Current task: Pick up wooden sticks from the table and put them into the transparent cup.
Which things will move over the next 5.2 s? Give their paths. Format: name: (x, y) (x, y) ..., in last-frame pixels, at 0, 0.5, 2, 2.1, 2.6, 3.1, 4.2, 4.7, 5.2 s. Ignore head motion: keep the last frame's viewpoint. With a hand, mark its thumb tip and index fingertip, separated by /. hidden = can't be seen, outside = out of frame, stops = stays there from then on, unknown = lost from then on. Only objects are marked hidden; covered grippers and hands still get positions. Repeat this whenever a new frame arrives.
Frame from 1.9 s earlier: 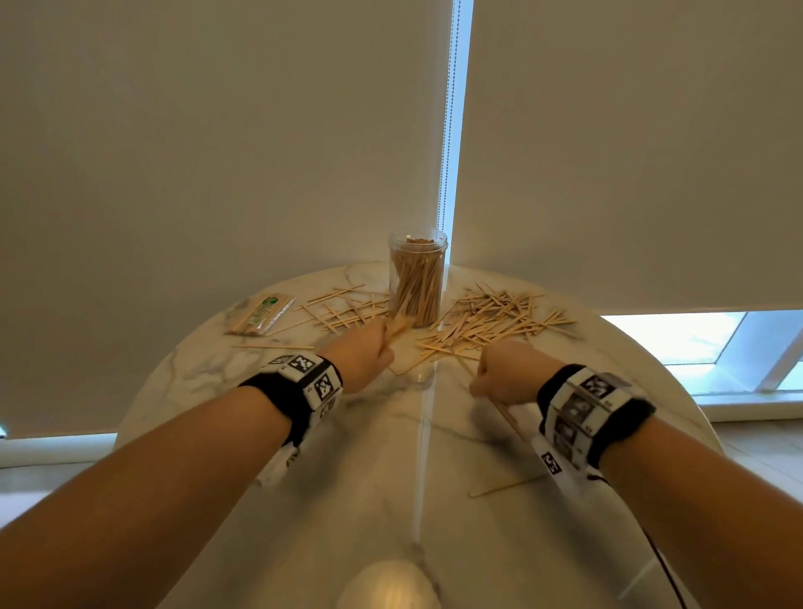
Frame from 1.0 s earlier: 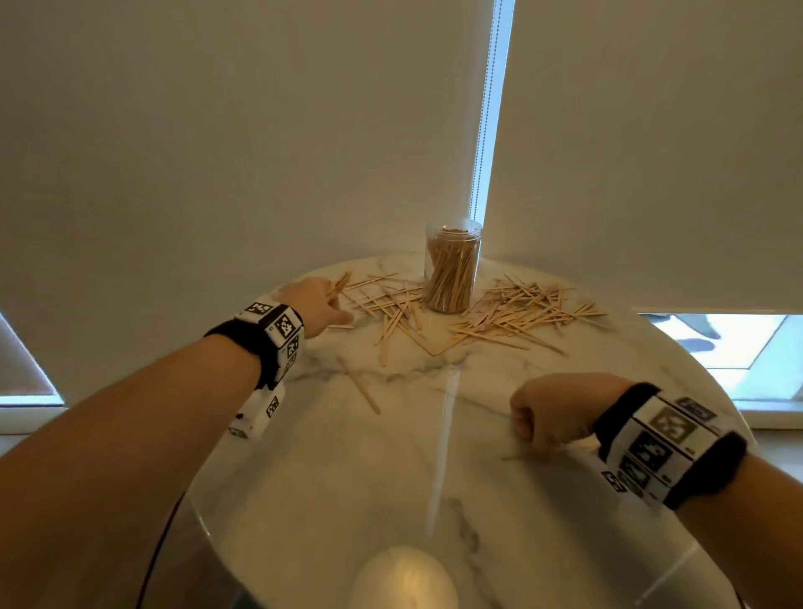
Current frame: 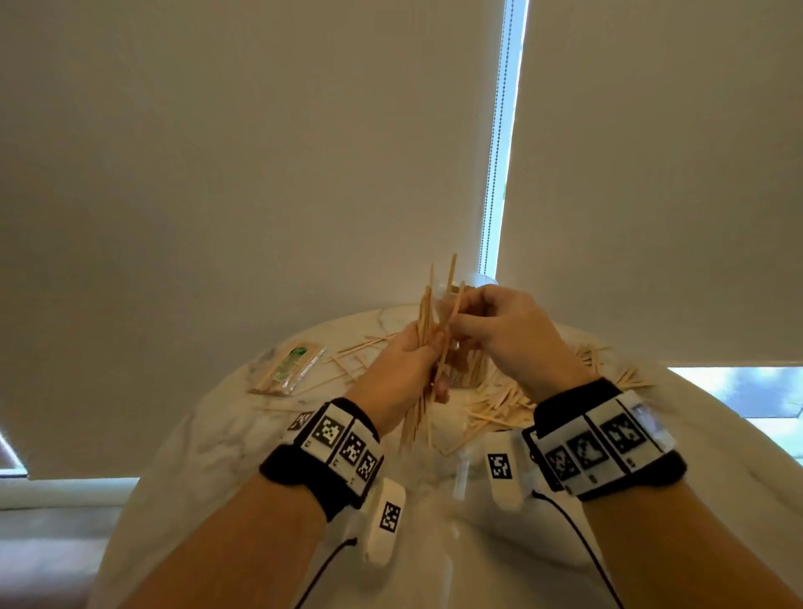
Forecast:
bundle of wooden sticks: (427, 345) (464, 343) (444, 316) (453, 319) (450, 322) (512, 278) (467, 306) hidden hidden
left hand: (446, 329)/(462, 329) (495, 366)/(465, 379) (411, 272)/(430, 301) (432, 282)/(441, 307) (419, 298)/(420, 302) (452, 278)/(417, 281) (477, 328)/(435, 279) (477, 327)/(434, 281) (404, 343)/(369, 350)
right hand: (452, 320)/(452, 314) (481, 287)/(470, 311) (480, 290)/(472, 322) (485, 290)/(474, 320) (458, 327)/(454, 334) (533, 274)/(520, 288) (454, 291)/(464, 291) (460, 260)/(466, 274) (488, 376)/(521, 377)

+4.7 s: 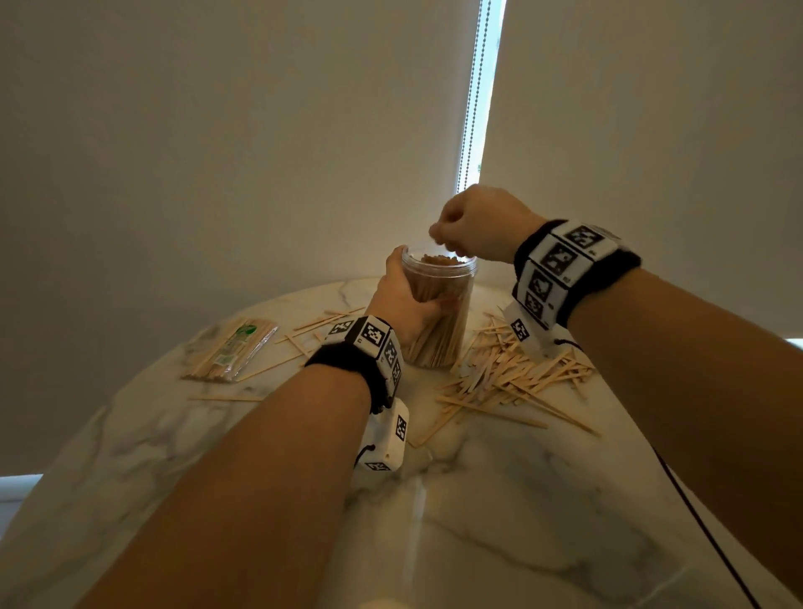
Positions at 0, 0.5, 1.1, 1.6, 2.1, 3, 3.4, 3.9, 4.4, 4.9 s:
bundle of wooden sticks: hidden (362, 360) hidden hidden (370, 379) (395, 365) (380, 314) (379, 309) (343, 296) (365, 279)
left hand: (452, 303)/(403, 250) (369, 320)/(328, 329) (367, 380)/(356, 371) (372, 404)/(365, 382) (366, 412)/(355, 408) (413, 342)/(424, 368) (399, 298)/(404, 326) (394, 275)/(397, 322) (353, 272)/(373, 291) (384, 260)/(397, 305)
right hand: (434, 225)/(441, 241) (462, 358)/(496, 358) (468, 402)/(486, 383) (476, 425)/(488, 399) (497, 452)/(502, 452) (409, 401)/(403, 408) (440, 340)/(436, 304) (446, 275)/(437, 282) (373, 404)/(394, 390) (393, 411)/(395, 413)

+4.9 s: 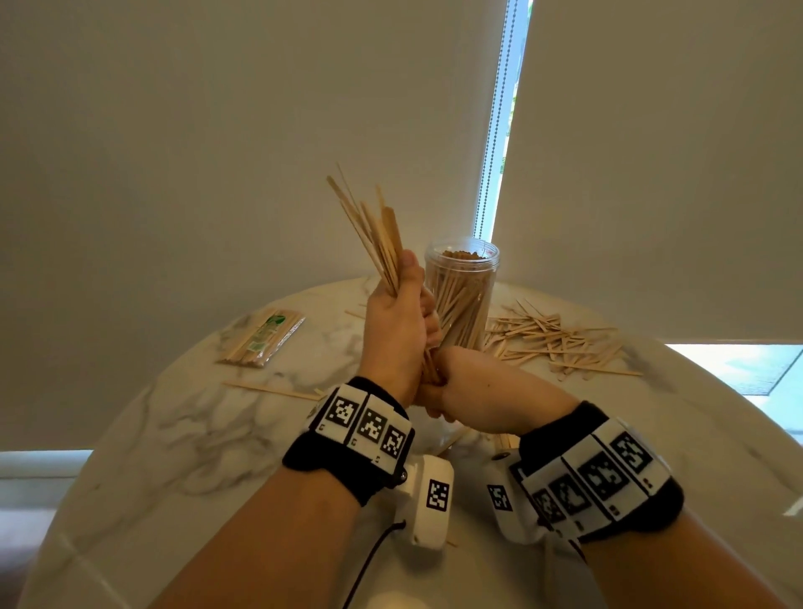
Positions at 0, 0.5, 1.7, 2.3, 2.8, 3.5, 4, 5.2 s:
bundle of wooden sticks: (391, 270) (496, 317) (470, 341) (449, 308) (449, 308) (520, 238) (456, 266) hidden
left hand: (410, 251)/(422, 294) (520, 329)/(489, 355) (495, 310)/(449, 251) (398, 226)/(433, 261) (449, 270)/(430, 294) (499, 304)/(408, 257) (480, 306)/(423, 248) (316, 397)/(318, 396)
right hand: (415, 396)/(418, 398) (559, 195)/(568, 159) (499, 295)/(515, 338) (495, 272)/(500, 326) (455, 283)/(476, 334) (530, 226)/(526, 245) (448, 243)/(458, 242) (455, 423)/(479, 410)

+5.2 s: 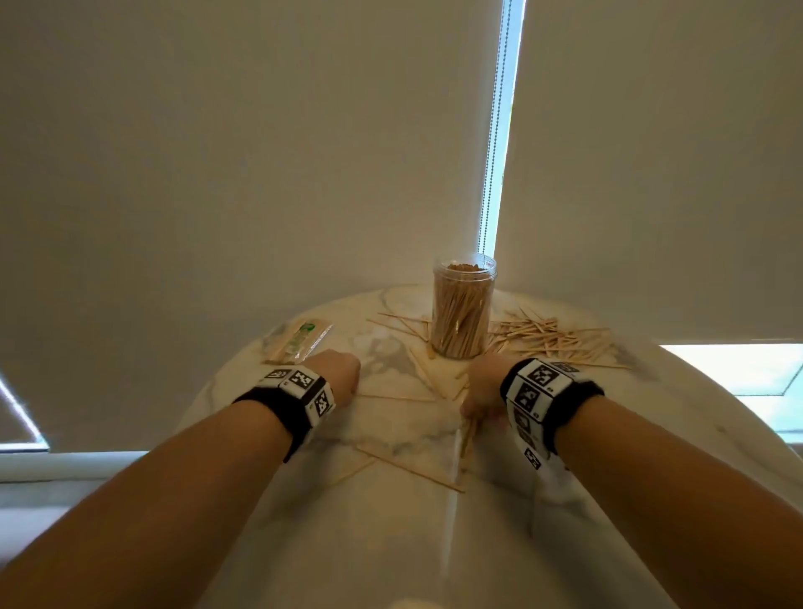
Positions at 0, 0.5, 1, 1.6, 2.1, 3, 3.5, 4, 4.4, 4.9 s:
bundle of wooden sticks: hidden hidden (426, 350) (400, 334) (384, 425) (343, 383) (422, 384) (395, 359) (435, 375) (381, 294)
left hand: (345, 389)/(346, 388) (391, 422)/(376, 414) (436, 353)/(429, 390) (415, 335)/(414, 372) (370, 472)/(352, 467) (323, 384)/(325, 384) (408, 398)/(402, 393) (406, 362)/(414, 371) (433, 347)/(455, 364) (383, 309)/(376, 320)
right hand: (460, 407)/(481, 397) (482, 400)/(489, 399) (490, 387)/(492, 401) (493, 402)/(522, 422) (486, 454)/(500, 462) (496, 399)/(507, 407) (464, 400)/(479, 397) (494, 404)/(496, 414) (445, 359)/(448, 365) (488, 410)/(498, 404)

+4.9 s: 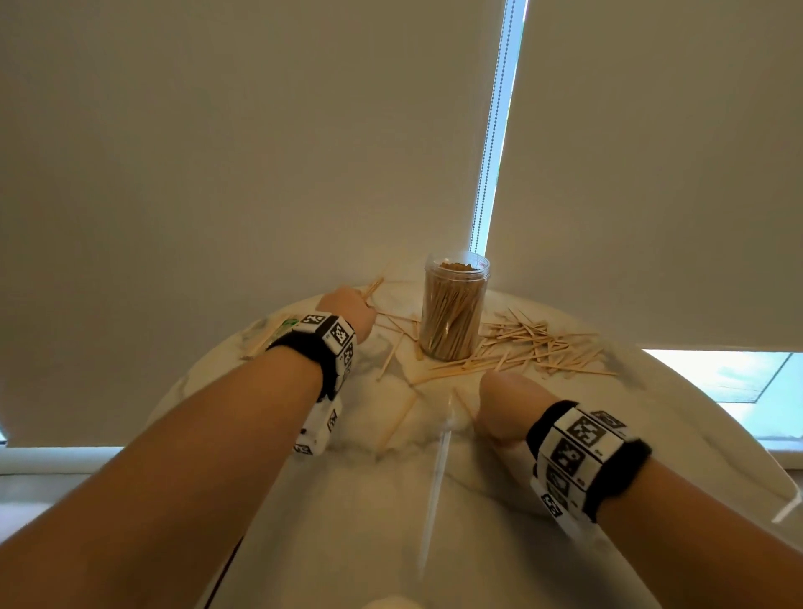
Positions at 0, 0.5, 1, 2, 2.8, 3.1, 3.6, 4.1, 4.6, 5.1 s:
bundle of wooden sticks: (370, 291) (394, 295) (403, 321) (397, 401) (438, 426) (422, 401) (438, 332) (447, 302) (462, 302) (442, 338)
left hand: (372, 307)/(364, 318) (387, 314)/(382, 305) (380, 334)/(381, 335) (362, 411)/(357, 404) (409, 425)/(404, 416) (402, 421)/(397, 413) (440, 353)/(454, 358) (459, 309)/(468, 322) (474, 321)/(458, 337) (460, 353)/(450, 334)
right hand: (478, 416)/(487, 409) (467, 365)/(466, 360) (472, 384)/(465, 384) (483, 433)/(469, 424) (503, 358)/(500, 360) (517, 346)/(514, 346) (487, 327)/(481, 330) (451, 301)/(449, 300) (499, 252)/(477, 282) (439, 305)/(447, 345)

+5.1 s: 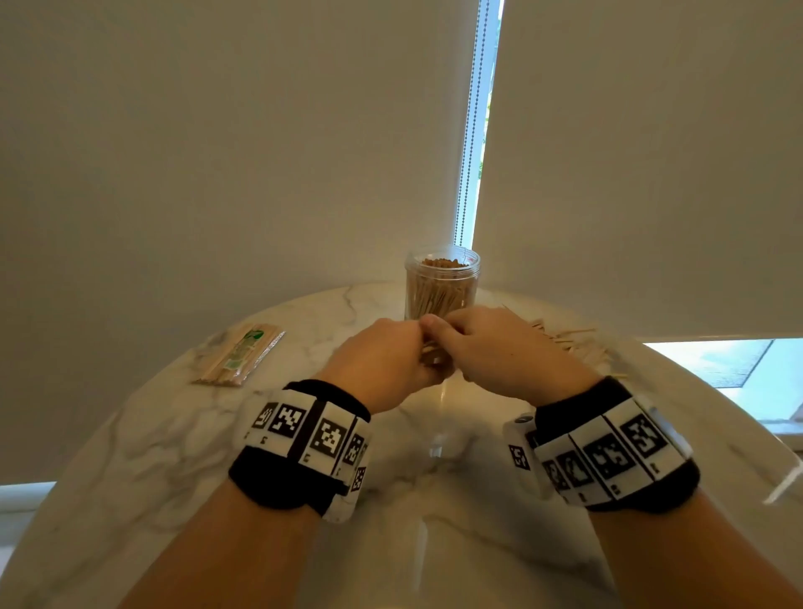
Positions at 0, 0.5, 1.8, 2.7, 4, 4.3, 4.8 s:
bundle of wooden sticks: (430, 349) (445, 337) (436, 328) (399, 284) (457, 245) (460, 264) (435, 269)
left hand: (452, 365)/(439, 343) (491, 353)/(467, 278) (430, 278)/(412, 329) (333, 236)/(397, 254) (479, 294)/(400, 247) (468, 293)/(410, 249) (464, 298)/(408, 249)
right hand: (425, 311)/(436, 358) (462, 296)/(482, 343) (450, 326)/(463, 324) (397, 316)/(402, 352) (462, 232)/(484, 253) (446, 243)/(483, 247) (429, 258)/(441, 254)

